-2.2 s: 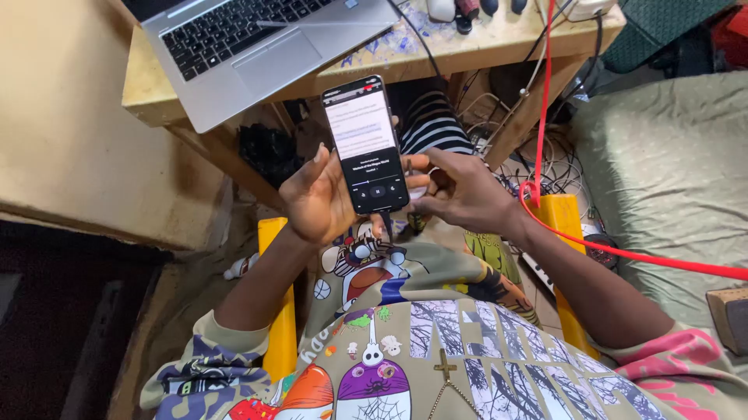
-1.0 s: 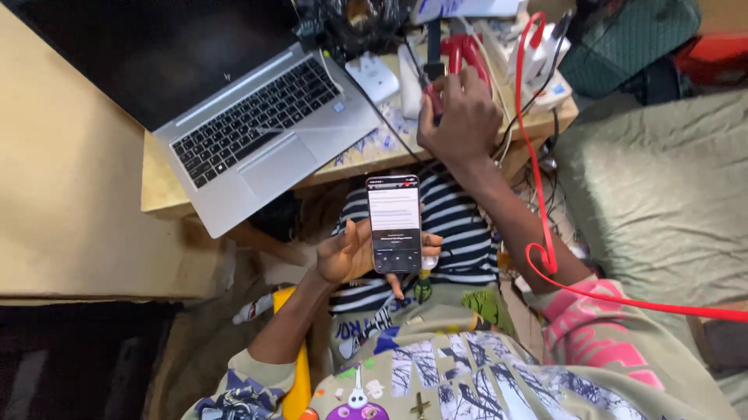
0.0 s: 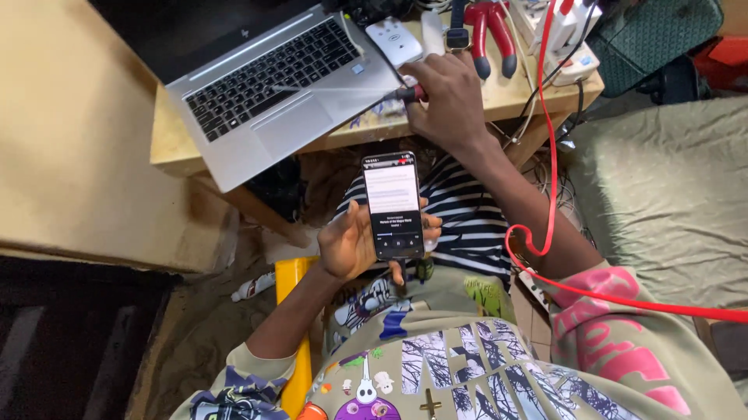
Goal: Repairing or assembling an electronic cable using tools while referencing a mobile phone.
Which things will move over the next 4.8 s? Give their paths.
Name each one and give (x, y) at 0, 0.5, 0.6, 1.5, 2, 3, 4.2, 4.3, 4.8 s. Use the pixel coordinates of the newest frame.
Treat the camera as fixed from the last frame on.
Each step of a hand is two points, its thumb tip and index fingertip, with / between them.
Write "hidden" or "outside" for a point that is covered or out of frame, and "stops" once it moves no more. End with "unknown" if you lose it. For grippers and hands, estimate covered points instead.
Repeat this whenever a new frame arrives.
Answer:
black smartphone: (394, 207) (384, 220) (379, 216) (363, 213) (365, 211) (372, 215) (387, 230) (387, 230) (378, 221)
red and black screwdriver: (409, 93) (439, 135) (455, 166) (477, 219) (486, 180) (496, 189) (447, 124) (440, 132) (453, 199)
thin translucent white tube: (333, 90) (347, 99) (357, 102) (411, 208) (423, 200) (427, 198) (428, 208) (422, 202) (365, 148)
left hand: (344, 201)/(421, 197) (334, 217)/(416, 210) (328, 215)/(407, 204) (337, 235)/(393, 195) (335, 233)/(393, 191) (346, 239)/(398, 191) (353, 248)/(413, 205) (354, 246)/(411, 206) (348, 241)/(401, 199)
right hand: (413, 96)/(405, 69) (430, 127)/(425, 114) (423, 156)/(423, 153) (441, 213)/(453, 229) (460, 177)/(464, 163) (473, 191)/(474, 187) (422, 122)/(422, 132) (411, 135)/(412, 141) (429, 206)/(443, 222)

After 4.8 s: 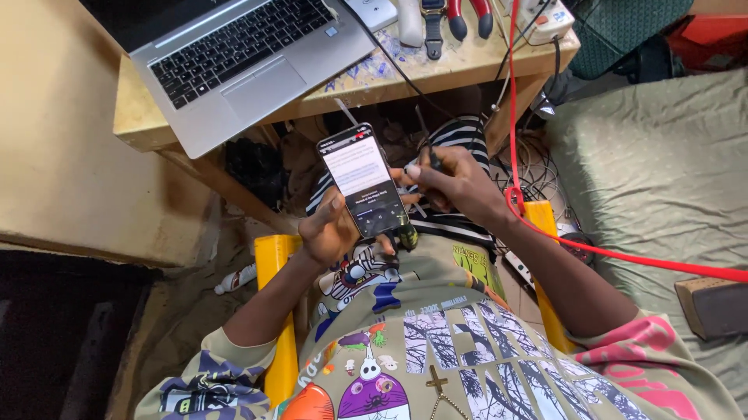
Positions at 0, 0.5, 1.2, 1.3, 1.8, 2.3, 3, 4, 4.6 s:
red and black screwdriver: (434, 156) (438, 158) (437, 161) (436, 159) (434, 156) (430, 161) (438, 179) (437, 177) (433, 184)
thin translucent white tube: (348, 114) (402, 173) (318, 173) (318, 172) (314, 167) (312, 162) (310, 155) stops
right hand: (413, 170)/(427, 187) (420, 181)/(426, 171) (418, 177)/(418, 170) (416, 177)/(419, 169) (426, 168)/(433, 179) (419, 173)/(428, 182) (423, 184)/(420, 169) (417, 177)/(425, 185) (418, 183)/(416, 176)

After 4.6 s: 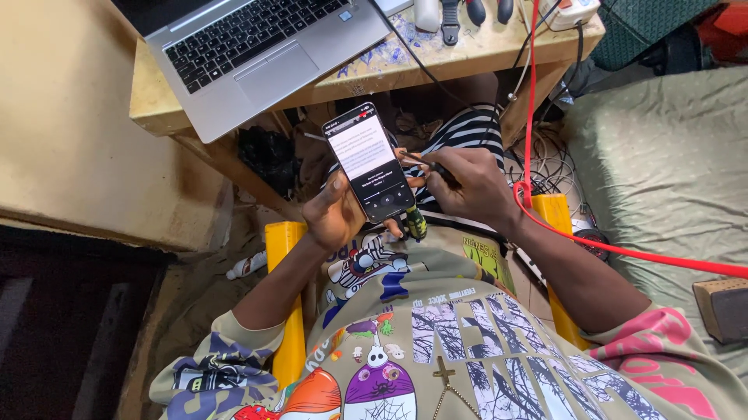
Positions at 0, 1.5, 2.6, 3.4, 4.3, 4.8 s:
black smartphone: (368, 163) (368, 164) (372, 167) (374, 168) (378, 170) (381, 172)
thin translucent white tube: (320, 138) (319, 142) (321, 148) (321, 146) (324, 152) (327, 142)
left hand: (335, 174)/(394, 145) (338, 179)/(392, 144) (343, 185)/(397, 146) (341, 185)/(395, 147) (349, 187)/(398, 155) (351, 188)/(393, 163)
right hand: (428, 173)/(426, 165) (425, 163)/(439, 179) (425, 164)/(418, 160) (421, 165)/(413, 162) stops

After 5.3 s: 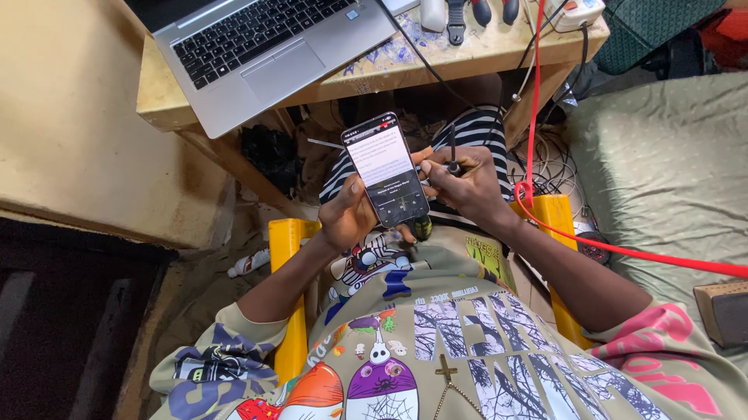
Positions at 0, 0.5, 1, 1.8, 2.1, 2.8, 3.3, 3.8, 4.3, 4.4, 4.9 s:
black smartphone: (385, 170) (368, 165) (369, 164) (369, 164) (369, 163) (370, 164) (373, 166) (374, 166) (376, 170) stops
red and black screwdriver: (453, 167) (459, 143) (496, 183) (496, 184) (495, 184) hidden hidden hidden hidden hidden hidden
thin translucent white tube: (331, 145) (315, 141) (414, 163) (415, 164) (414, 164) (335, 111) (321, 128) (323, 120) (337, 117) (343, 113) (338, 121)
left hand: (355, 183)/(401, 157) (336, 169)/(388, 138) (332, 168)/(393, 143) (335, 168)/(393, 144) (334, 168)/(393, 143) (343, 172)/(395, 145) (347, 176)/(399, 147) (346, 175)/(398, 144) (350, 180)/(400, 148) (353, 181)/(401, 150) (356, 182)/(404, 152)
right hand: (427, 163)/(417, 172) (454, 149)/(446, 135) (472, 185)/(462, 170) (473, 190)/(465, 173) (472, 188)/(463, 173) (460, 198)/(450, 177) (450, 183)/(436, 165) (437, 180)/(420, 170) (432, 183)/(418, 166) (433, 185)/(416, 166) (426, 174)/(418, 175)

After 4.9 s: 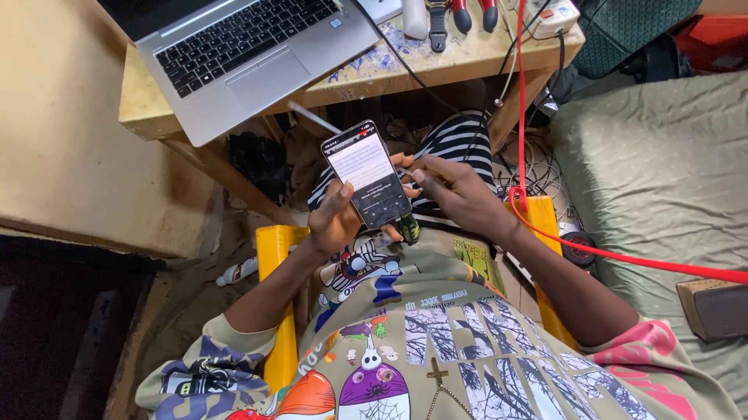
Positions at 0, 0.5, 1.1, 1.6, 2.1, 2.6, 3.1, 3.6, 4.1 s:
black smartphone: (367, 175) (366, 171) (341, 159) (279, 144) (242, 129) (346, 167) (345, 170) (362, 192) (369, 196)
thin translucent white tube: (325, 124) (378, 124) (365, 126) (371, 135) (370, 168) (402, 101) (392, 101) (361, 124) (369, 120)
green and yellow handled tool: (409, 228) (406, 222) (403, 217) (403, 208) (402, 252) stops
left hand: (344, 185)/(392, 153) (337, 176)/(387, 147) (302, 159)/(370, 144) (243, 158)/(310, 121) (179, 145)/(270, 103) (298, 147)/(371, 155) (300, 143)/(360, 150) (322, 143)/(352, 165) (338, 155)/(342, 190)
right hand: (415, 175)/(407, 176) (423, 166)/(414, 181) (407, 182)/(406, 198) (416, 185)/(412, 203) (405, 198)/(398, 214) (435, 170)/(427, 186) (430, 169)/(423, 186) (410, 183)/(408, 202) (413, 178)/(405, 199)

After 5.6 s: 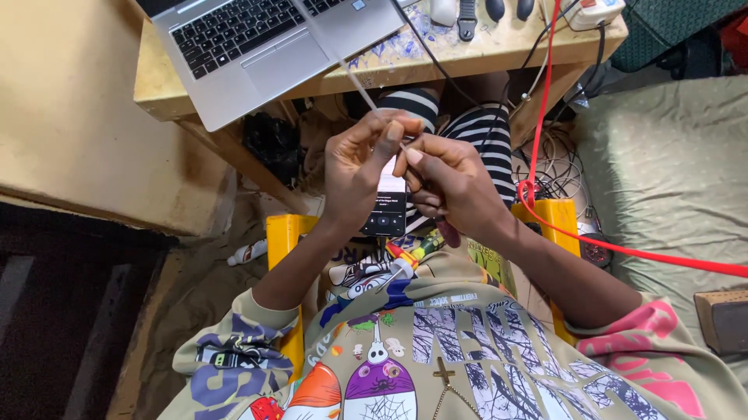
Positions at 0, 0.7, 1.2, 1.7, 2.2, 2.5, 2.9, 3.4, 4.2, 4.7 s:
red and black screwdriver: (446, 229) hidden hidden (466, 226) (460, 222) (456, 223) (452, 223) hidden hidden hidden
thin translucent white tube: (348, 75) (318, 101) (314, 98) (334, 82) (323, 116) hidden hidden hidden hidden hidden
left hand: (396, 131)/(412, 130) (391, 145)/(399, 148) (393, 153)/(399, 154) (397, 154)/(404, 157) (354, 122)/(379, 99) (310, 115)/(343, 111) (198, 162)/(210, 195) (247, 169)/(279, 166) (307, 162)/(306, 156) (292, 203)/(293, 196)
right hand: (413, 155)/(404, 172) (436, 172)/(442, 162) (426, 177)/(454, 167) (419, 177)/(447, 160) (414, 166)/(446, 155) (410, 172)/(429, 159) (408, 174)/(426, 163) (365, 148)/(362, 137) (373, 109)/(368, 95) (430, 74)/(422, 71)

